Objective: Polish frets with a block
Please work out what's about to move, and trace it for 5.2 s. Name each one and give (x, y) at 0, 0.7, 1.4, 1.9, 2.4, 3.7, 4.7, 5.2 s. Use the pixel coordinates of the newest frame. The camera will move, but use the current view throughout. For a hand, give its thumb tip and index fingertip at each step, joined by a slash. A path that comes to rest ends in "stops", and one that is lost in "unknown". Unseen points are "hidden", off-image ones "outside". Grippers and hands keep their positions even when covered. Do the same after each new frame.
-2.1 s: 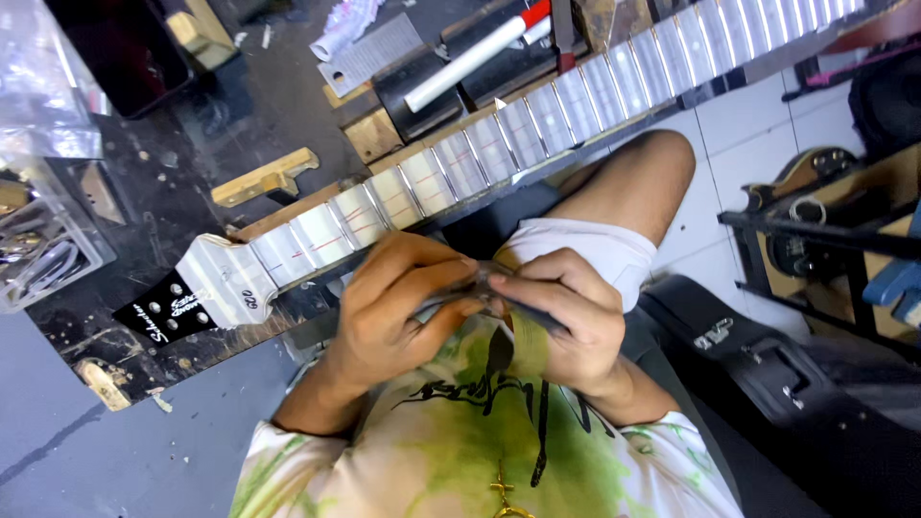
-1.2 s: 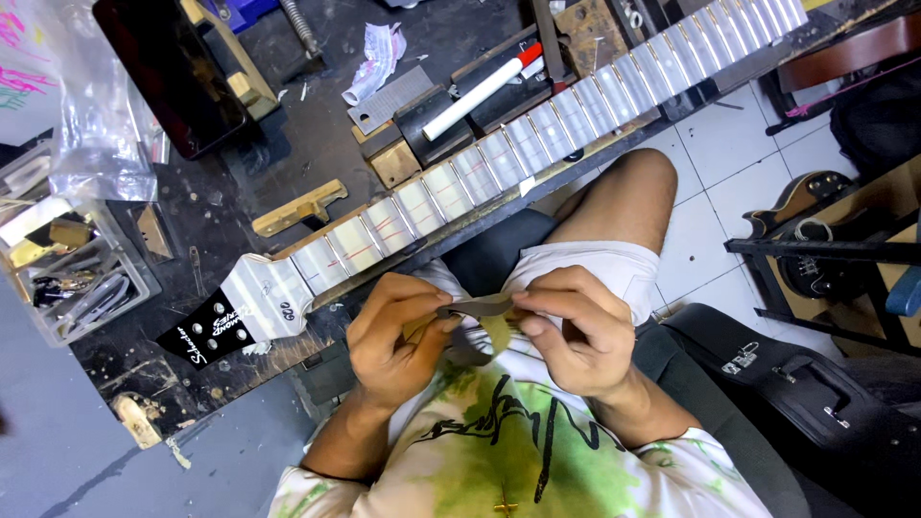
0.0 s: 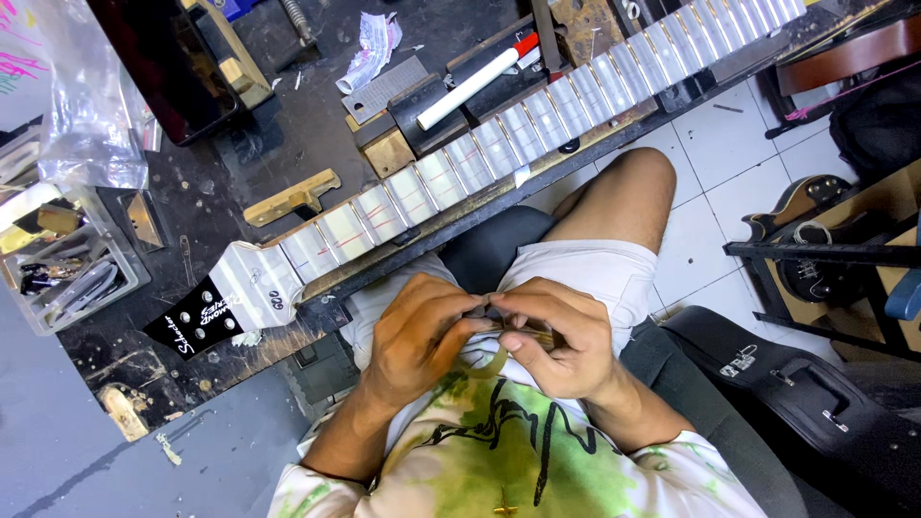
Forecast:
yellow-backed sandpaper strip wrapped on a thin dark block: (497, 318) (504, 288) (520, 285) (533, 331) (509, 304) (507, 210) (510, 213) (489, 194)
left hand: (481, 317)/(477, 305) (498, 261)/(488, 262) (506, 255)/(498, 255) (519, 322)/(511, 305) (464, 278)/(490, 284) (403, 226)/(377, 182) (396, 224)/(369, 189) (393, 226)/(370, 190)
right hand: (499, 332)/(489, 304) (496, 268)/(497, 245) (507, 314)/(505, 259) (515, 346)/(530, 315) (501, 309)/(509, 296) (495, 177)/(508, 166) (492, 184)/(514, 174) (474, 185)/(507, 159)

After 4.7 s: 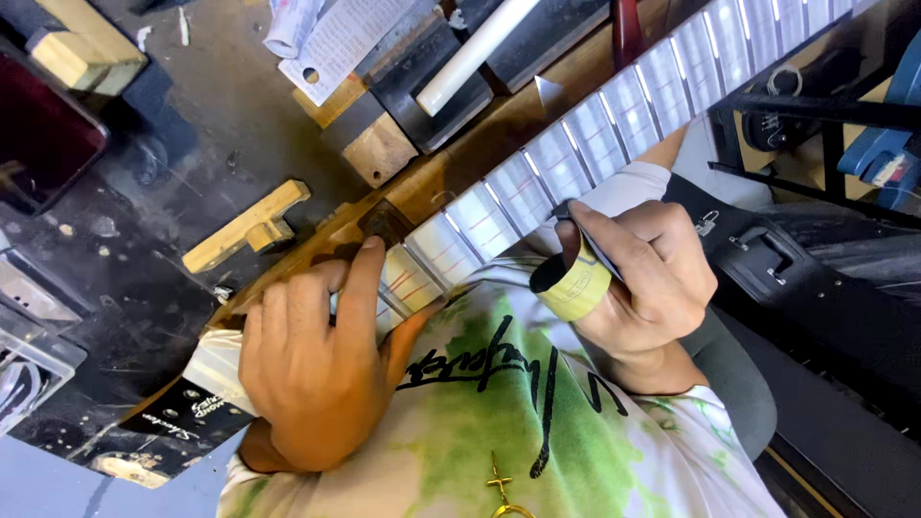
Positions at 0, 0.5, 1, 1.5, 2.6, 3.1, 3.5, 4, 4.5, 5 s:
yellow-backed sandpaper strip wrapped on a thin dark block: (578, 270) (555, 256) (546, 261) (566, 280) (519, 225) (504, 214) (535, 244) (518, 223) (500, 205) (562, 266)
right hand: (547, 224)/(578, 207) (536, 250)/(569, 190) (540, 256)/(556, 193) (546, 285)/(577, 213) (501, 222)/(529, 161) (504, 200)/(520, 135) (519, 237)/(546, 171) (510, 207)/(529, 136) (530, 152)/(522, 131) (550, 236)/(561, 199)

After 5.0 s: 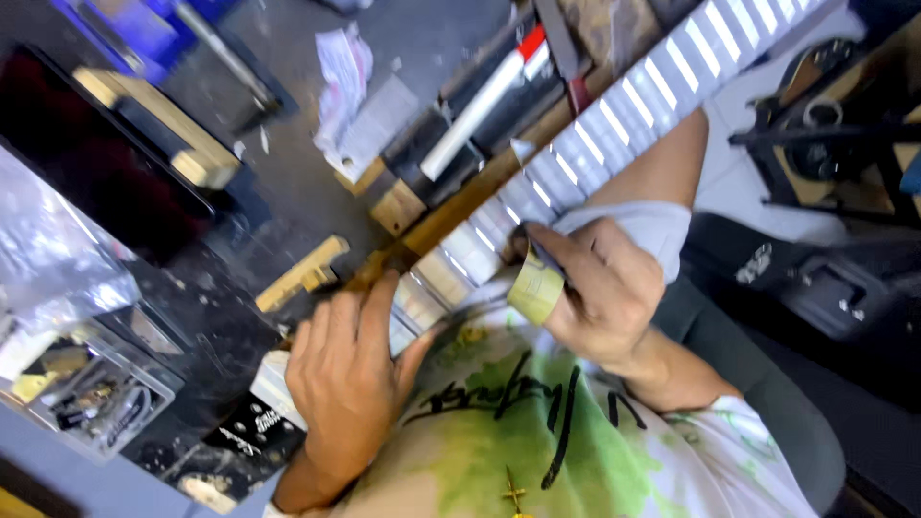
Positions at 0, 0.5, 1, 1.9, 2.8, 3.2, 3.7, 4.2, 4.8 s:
yellow-backed sandpaper strip wrapped on a thin dark block: (537, 281) (550, 288) (530, 275) (536, 288) (501, 257) (493, 250) (487, 248) (567, 304) (529, 279)
right hand: (522, 256)/(532, 227) (526, 253)/(551, 231) (516, 264)/(537, 219) (531, 288)/(545, 231) (498, 249)/(515, 200) (501, 244)/(509, 198) (512, 237)/(497, 178) (544, 281)/(558, 253) (517, 255)/(539, 219)

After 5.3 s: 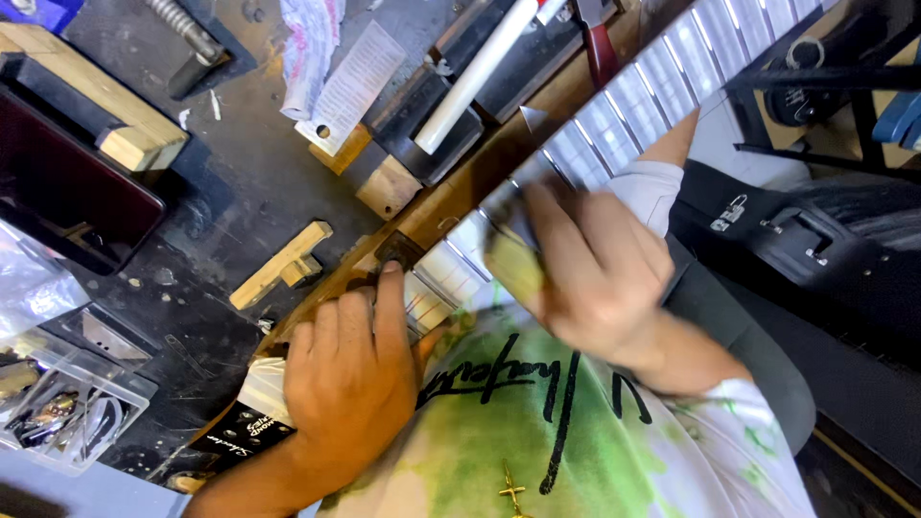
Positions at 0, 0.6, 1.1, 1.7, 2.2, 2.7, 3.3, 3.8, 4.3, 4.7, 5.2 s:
yellow-backed sandpaper strip wrapped on a thin dark block: (515, 256) (547, 283) (518, 254) (560, 278) (523, 243) (511, 244) (504, 234) (522, 269) (609, 296) (598, 294) (548, 281)
right hand: (499, 241)/(531, 188) (528, 293)/(558, 220) (492, 251)/(536, 194) (524, 282)/(562, 221) (501, 239)/(528, 185) (507, 227)/(520, 162) (496, 204)/(513, 171) (513, 251)/(536, 193) (566, 275)/(596, 242) (553, 257)/(582, 235) (519, 258)/(557, 224)

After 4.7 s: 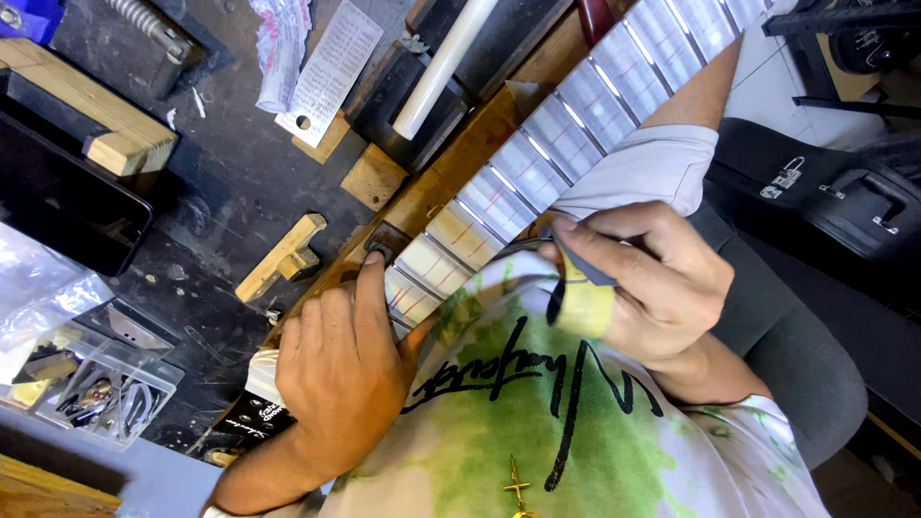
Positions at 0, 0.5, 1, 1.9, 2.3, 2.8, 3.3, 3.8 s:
yellow-backed sandpaper strip wrapped on a thin dark block: (581, 291) (529, 277) (569, 282) (494, 233) (484, 230) (458, 233) (515, 262) (548, 263)
right hand: (533, 251)/(562, 227) (497, 253)/(538, 215) (533, 261)/(570, 229) (469, 222)/(494, 186) (468, 212)/(495, 168) (456, 197)/(485, 161) (488, 235)/(532, 203) (511, 265)/(555, 200)

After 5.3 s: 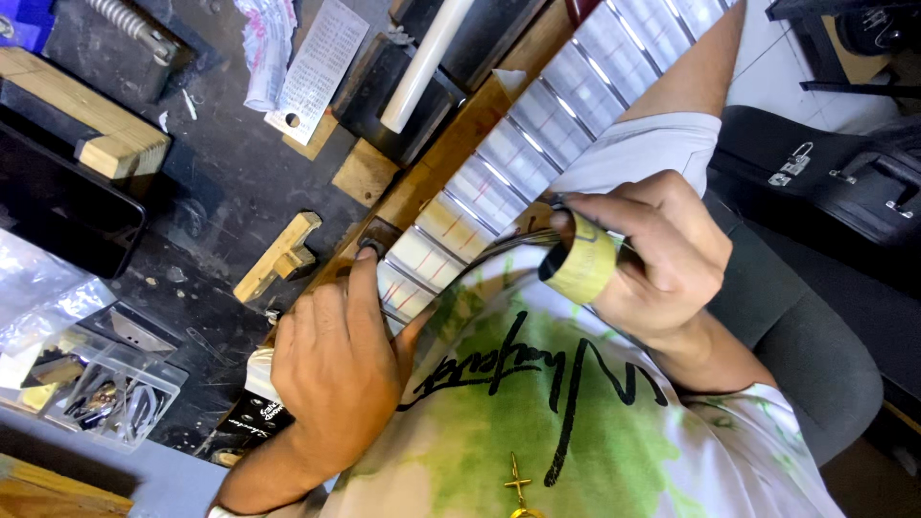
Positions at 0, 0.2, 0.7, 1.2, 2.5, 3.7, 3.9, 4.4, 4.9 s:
yellow-backed sandpaper strip wrapped on a thin dark block: (581, 253) (561, 257) (461, 203) (537, 309) (469, 417) (463, 379) (464, 374) (465, 372) (473, 405)
left hand: (433, 316)/(365, 252) (431, 317)/(366, 250) (436, 317)/(366, 252) (432, 323)/(365, 251) (431, 419)/(421, 380) (428, 390)/(417, 355) (430, 385)/(416, 351) (429, 384)/(416, 350) (431, 427)/(425, 372)
right hand: (552, 217)/(578, 196) (524, 221)/(549, 198) (507, 145)/(475, 135) (506, 294)/(525, 272) (550, 277)/(571, 244) unknown

